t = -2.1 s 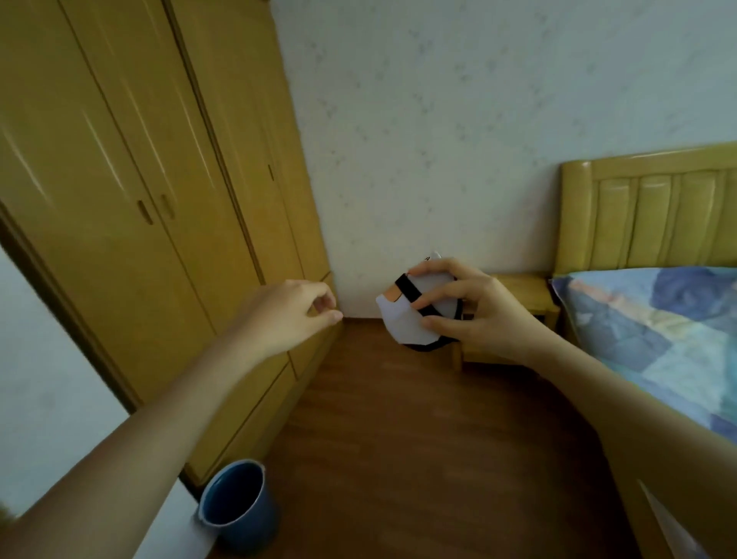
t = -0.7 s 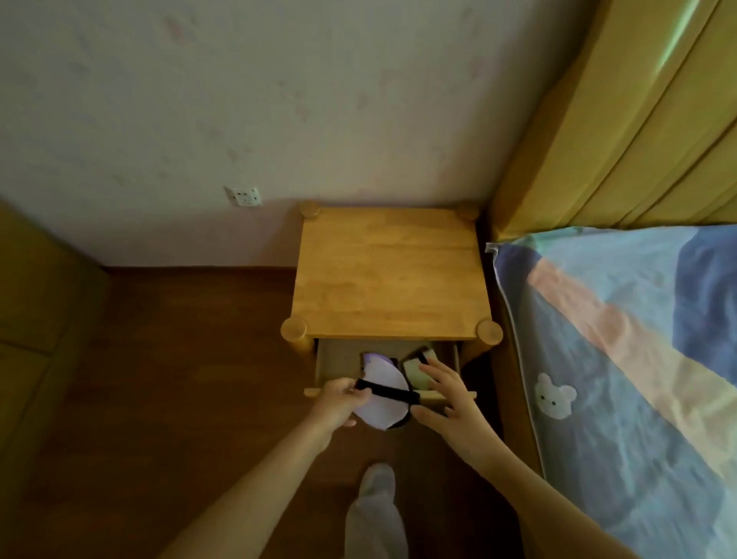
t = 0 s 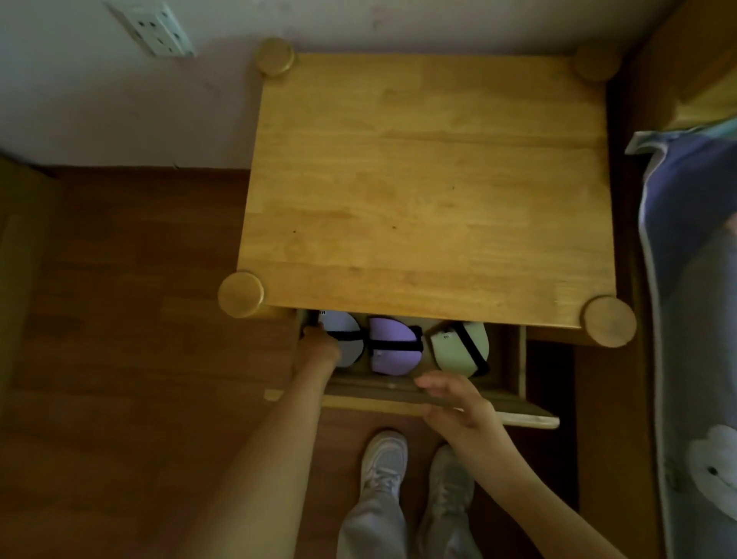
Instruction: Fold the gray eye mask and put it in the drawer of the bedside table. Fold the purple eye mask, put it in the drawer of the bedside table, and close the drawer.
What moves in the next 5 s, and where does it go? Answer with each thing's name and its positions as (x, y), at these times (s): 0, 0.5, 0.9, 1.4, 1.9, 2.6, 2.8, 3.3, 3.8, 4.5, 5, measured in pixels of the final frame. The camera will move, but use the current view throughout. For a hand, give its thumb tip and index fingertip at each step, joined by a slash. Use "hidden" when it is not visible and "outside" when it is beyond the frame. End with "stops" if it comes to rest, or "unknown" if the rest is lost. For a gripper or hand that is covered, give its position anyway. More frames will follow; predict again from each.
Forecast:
gray eye mask: (340, 338) (353, 342) (320, 494) hidden hidden hidden hidden hidden hidden hidden hidden
left hand: (319, 337)/(314, 335) (343, 335)/(327, 322) (370, 341)/(326, 401) unknown
right hand: (422, 409)/(414, 385) (445, 386)/(436, 352) outside unknown

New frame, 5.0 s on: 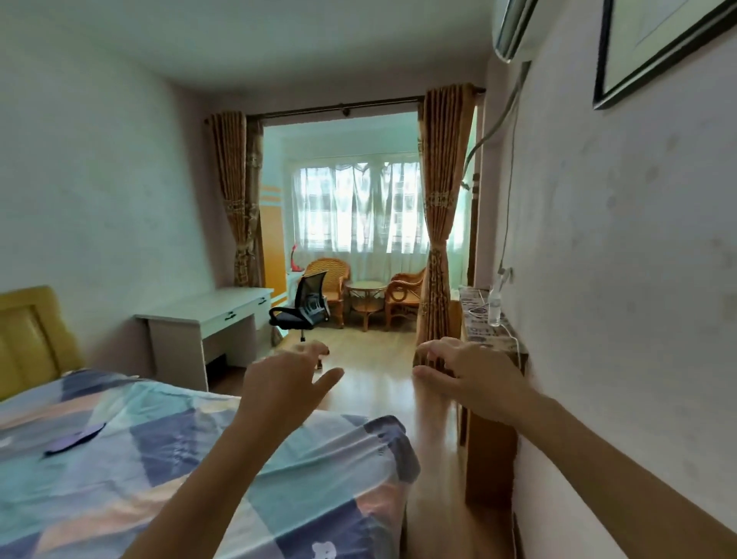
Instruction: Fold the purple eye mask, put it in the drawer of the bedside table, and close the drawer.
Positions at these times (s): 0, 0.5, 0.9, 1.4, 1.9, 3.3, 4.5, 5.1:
purple eye mask with bear print: (76, 439) (76, 439) (76, 439) (76, 439) (76, 439) (76, 439) (75, 434) (72, 413)
left hand: (348, 365)/(333, 344) (403, 282)/(394, 273) (410, 270)/(399, 264) (356, 260)/(346, 257) (321, 270)/(313, 271) (187, 299)/(183, 303) (82, 422)/(66, 430) (79, 399)/(71, 406)
right hand: (412, 368)/(410, 347) (427, 282)/(427, 275) (436, 262)/(436, 261) (381, 254)/(379, 254) (338, 258)/(331, 256) (194, 292)/(186, 295) (78, 422)/(62, 427) (76, 398)/(68, 402)

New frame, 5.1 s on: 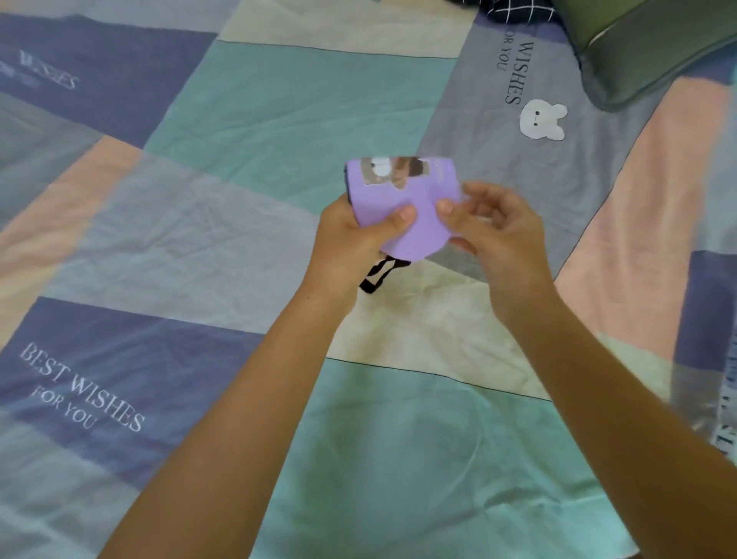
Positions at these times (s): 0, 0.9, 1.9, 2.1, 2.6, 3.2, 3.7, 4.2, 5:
purple eye mask with bear print: (404, 205) (353, 208) (326, 235) (348, 234) (358, 228) (408, 247) (444, 123) (455, 83) hidden
left hand: (414, 213)/(401, 192) (372, 211)/(356, 199) (343, 236)/(321, 223) (362, 238)/(344, 224) (370, 229)/(353, 210) (426, 266)/(413, 229) (449, 136)/(465, 113) (459, 81)/(442, 43) unknown
right hand: (439, 208)/(456, 192) (427, 267)/(420, 284) (506, 263)/(479, 229) (451, 267)/(444, 240) (475, 284)/(471, 239) (422, 279)/(442, 210) (429, 141)/(454, 62) (484, 60)/outside unknown

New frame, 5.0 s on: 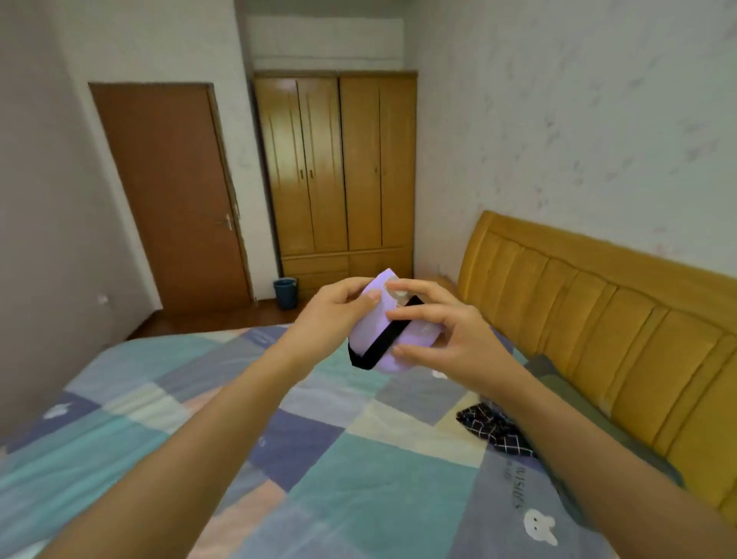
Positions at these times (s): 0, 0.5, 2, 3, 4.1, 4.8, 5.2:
purple eye mask with bear print: (391, 324) (120, 158) hidden hidden outside outside outside
left hand: (375, 292)/(390, 290) outside unknown
right hand: (396, 348)/(388, 315) (148, 234)/(90, 132) unknown

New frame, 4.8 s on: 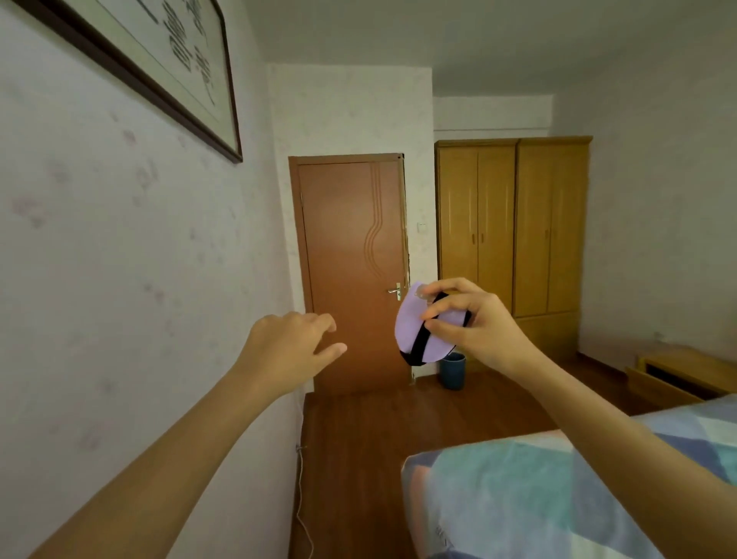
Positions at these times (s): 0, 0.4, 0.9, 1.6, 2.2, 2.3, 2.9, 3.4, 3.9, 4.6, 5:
purple eye mask with bear print: (428, 323) (374, 283) (373, 259) (395, 247) (446, 246) (457, 246) (514, 245) (567, 240) (621, 246) (662, 289) (668, 343)
left hand: (351, 337)/(341, 317) (328, 288)/(323, 280) (336, 260)/(334, 258) (373, 247)/(373, 245) (429, 245)/(432, 244) (441, 245)/(444, 244) (504, 241)/(507, 240) (555, 237)/(559, 236) (608, 245)/(610, 245) (658, 290)/(658, 293) (667, 343)/(666, 347)
right hand: (430, 324)/(421, 318) (374, 284)/(369, 280) (371, 258)/(369, 255) (393, 245)/(391, 243) (441, 243)/(440, 242) (452, 244)/(451, 242) (510, 243)/(507, 241) (563, 238)/(560, 236) (617, 244)/(614, 242) (662, 289)/(661, 286) (672, 345)/(671, 341)

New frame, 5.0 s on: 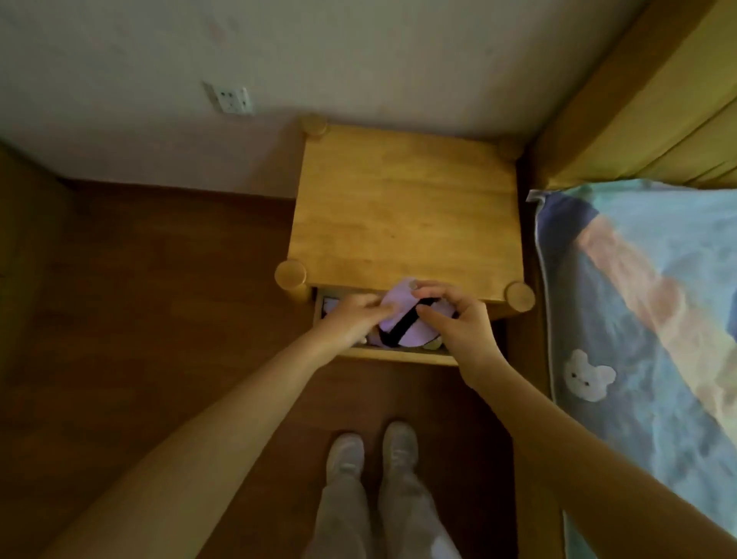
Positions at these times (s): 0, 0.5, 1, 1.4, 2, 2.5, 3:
purple eye mask with bear print: (412, 315) (392, 314) (395, 300) (398, 299) (404, 299) (404, 299) hidden
wooden bedside table drawer: (391, 338) (391, 338) (391, 338) (391, 338) (391, 338) (395, 334) (399, 316)
left hand: (400, 301)/(399, 314) (386, 309)/(374, 300) (379, 295)/(376, 297) (376, 305)/(378, 303) (407, 330)/(401, 305) (391, 361)/(401, 303) (390, 326)/(395, 275)
right hand: (420, 308)/(414, 298) (403, 317)/(402, 310) (397, 309)/(405, 292) (393, 306)/(394, 294) (406, 334)/(405, 315) (418, 361)/(421, 310) (426, 327)/(433, 283)

